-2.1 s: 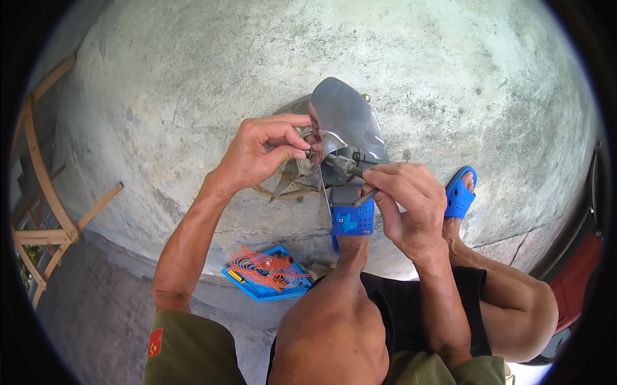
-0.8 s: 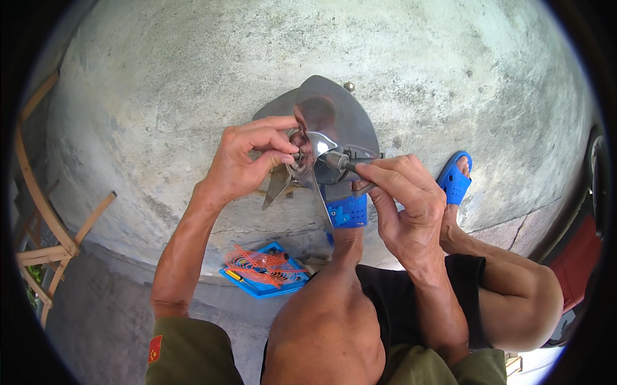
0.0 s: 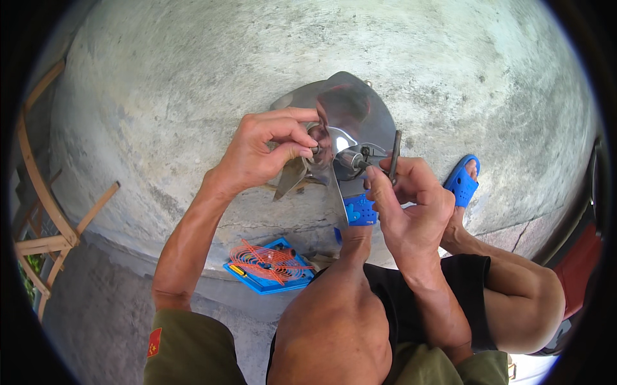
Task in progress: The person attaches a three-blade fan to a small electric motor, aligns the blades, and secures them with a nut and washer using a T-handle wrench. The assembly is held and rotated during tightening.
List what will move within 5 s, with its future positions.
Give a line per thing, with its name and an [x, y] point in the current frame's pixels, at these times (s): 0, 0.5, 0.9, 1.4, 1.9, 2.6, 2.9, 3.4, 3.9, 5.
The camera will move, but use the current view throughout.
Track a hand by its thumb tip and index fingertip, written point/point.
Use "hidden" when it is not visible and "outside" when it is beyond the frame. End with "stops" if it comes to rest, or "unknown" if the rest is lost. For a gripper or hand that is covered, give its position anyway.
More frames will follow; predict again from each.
shiny metal three-blade fan: [330, 146] [326, 145] [325, 141] [321, 138] stops
T-handle socket wrench: [374, 168] [371, 166] [368, 163] [361, 161] [362, 155] [365, 164] [370, 148] [376, 149] [372, 151] [364, 158]
left hand: [300, 151]/[308, 146] [296, 150]/[306, 144] [294, 150]/[303, 142] [293, 148]/[301, 141] stops
right hand: [372, 170]/[378, 167] [384, 172]/[377, 154] [382, 183]/[380, 158] [373, 166]/[389, 162] [380, 175]/[379, 152] [364, 159]/[381, 150] [381, 168]/[385, 149] [375, 146]/[383, 132] [382, 165]/[383, 146] [376, 152]/[385, 154]

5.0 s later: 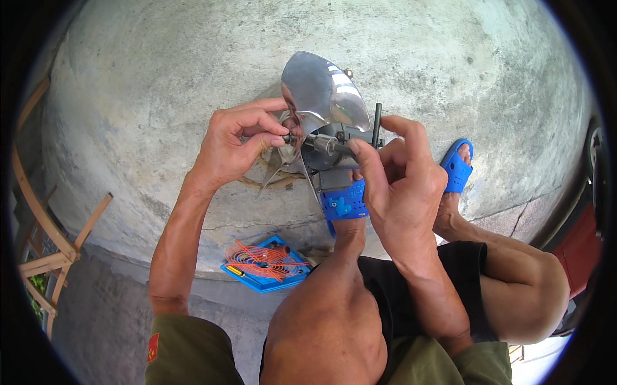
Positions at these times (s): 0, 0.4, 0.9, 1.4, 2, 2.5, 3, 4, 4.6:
T-handle socket wrench: [349, 150] [346, 142] [348, 141] [344, 141] [336, 139] [339, 136] [339, 143] [343, 147] [333, 139]
right hand: [361, 144]/[371, 144] [366, 154]/[362, 133] [354, 153]/[366, 141] [366, 154]/[356, 135] [360, 153]/[353, 129] [341, 138]/[358, 134] [359, 157]/[357, 139] [359, 156]/[363, 145] [342, 142]/[358, 158]

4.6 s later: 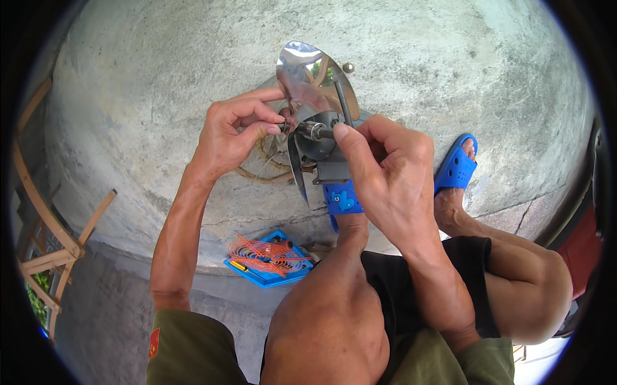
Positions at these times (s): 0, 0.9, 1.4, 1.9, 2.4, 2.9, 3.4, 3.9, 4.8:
shiny metal three-blade fan: [295, 116] [294, 117] [302, 123] [296, 116] [304, 120] [311, 126] [307, 125] [315, 132] [327, 147]
T-handle socket wrench: [333, 133] [379, 116] [402, 93] [349, 141] [337, 142] [347, 149] [347, 148] [351, 152] [362, 174]
left hand: [271, 129]/[279, 124] [271, 134]/[278, 124] [279, 140]/[286, 127] [276, 134]/[281, 126] [282, 135]/[286, 129] [285, 138]/[291, 131] [292, 141]/[294, 128] [298, 145]/[298, 132] [310, 154]/[305, 131]
right hand: [341, 136]/[358, 152] [387, 110]/[380, 131] [410, 101]/[401, 111] [370, 151]/[365, 134] [368, 161]/[348, 138] [357, 158]/[356, 142] [347, 162]/[360, 149] [348, 153]/[369, 174] [377, 169]/[355, 176]

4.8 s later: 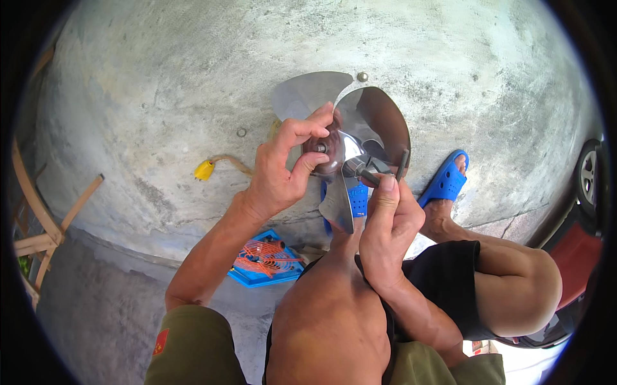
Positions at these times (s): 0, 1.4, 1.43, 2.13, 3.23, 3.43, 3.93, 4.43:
shiny metal three-blade fan: [337, 149] [316, 119] [318, 120] [327, 132] [333, 140] [334, 138] [335, 142] [335, 144]
T-handle socket wrench: [372, 177] [347, 149] [348, 151] [358, 159] [365, 161] stops
left hand: [319, 154]/[319, 131] [298, 126]/[299, 100] [299, 127]/[299, 100] [309, 138]/[311, 111] [313, 145]/[316, 121] [314, 147]/[317, 124] [317, 147]/[320, 120] [314, 149]/[320, 126]
right hand: [388, 173]/[363, 179] [360, 171]/[355, 147] [358, 172]/[354, 147] [361, 178]/[360, 146] [374, 171]/[368, 157] [374, 168]/[369, 158] [363, 178]/[370, 158] [367, 164]/[373, 160]

